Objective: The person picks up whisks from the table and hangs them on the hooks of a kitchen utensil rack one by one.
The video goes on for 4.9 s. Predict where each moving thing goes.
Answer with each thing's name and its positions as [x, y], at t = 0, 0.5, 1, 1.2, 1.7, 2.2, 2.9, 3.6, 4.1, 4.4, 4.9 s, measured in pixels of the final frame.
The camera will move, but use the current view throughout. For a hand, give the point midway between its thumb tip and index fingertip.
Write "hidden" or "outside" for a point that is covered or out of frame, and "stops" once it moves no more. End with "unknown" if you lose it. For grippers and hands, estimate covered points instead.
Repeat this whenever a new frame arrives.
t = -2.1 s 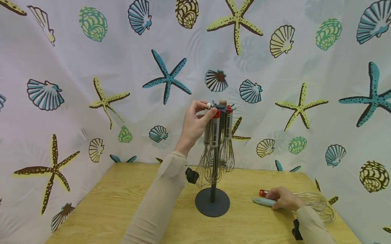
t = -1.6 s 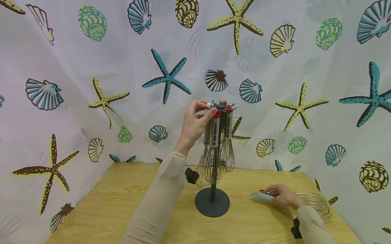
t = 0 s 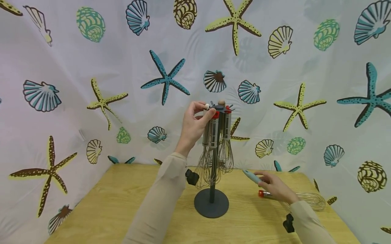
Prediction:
whisk with light blue handle: [268, 189] [263, 182] [257, 173] [255, 171] [250, 167] [247, 162] [245, 157] [243, 150] [240, 145] [238, 145] [235, 146]
right hand: [240, 172] [239, 164] [235, 156] [233, 153] [230, 145] [230, 139] [228, 134] [227, 128] [226, 124] [223, 124] [220, 125]

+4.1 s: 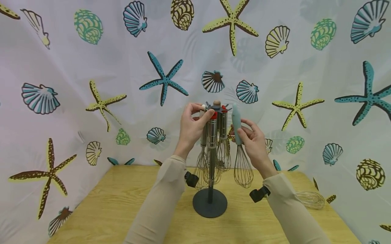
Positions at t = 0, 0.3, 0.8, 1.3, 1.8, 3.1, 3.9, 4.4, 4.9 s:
whisk with light blue handle: [239, 145] [237, 145] [234, 146] [230, 146] [227, 146] stops
right hand: [224, 124] [221, 124] [218, 125] [215, 127] [214, 129] [224, 150] [229, 161] [238, 168] [244, 175]

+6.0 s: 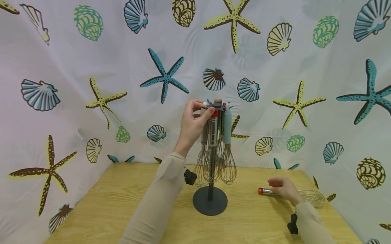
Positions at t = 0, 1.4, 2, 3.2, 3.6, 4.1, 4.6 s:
steel whisk with red cap: [292, 195] [293, 200] [292, 201] [278, 192] [274, 189] [270, 184] [264, 179]
right hand: [252, 178] [255, 188] [254, 191] [243, 176] [242, 169] [242, 164] [240, 157]

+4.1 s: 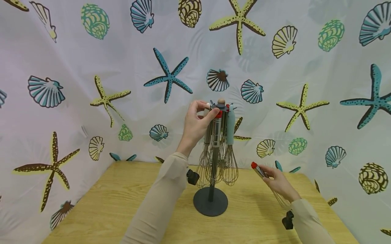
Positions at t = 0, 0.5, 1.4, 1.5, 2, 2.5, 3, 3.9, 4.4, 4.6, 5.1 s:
steel whisk with red cap: [272, 186] [266, 181] [258, 173] [256, 171] [252, 164] [247, 154] [243, 149] [235, 145] [231, 145] [229, 145] [228, 145]
right hand: [244, 166] [242, 159] [237, 150] [237, 149] [233, 142] [230, 132] [227, 126] [218, 125] [216, 126] stops

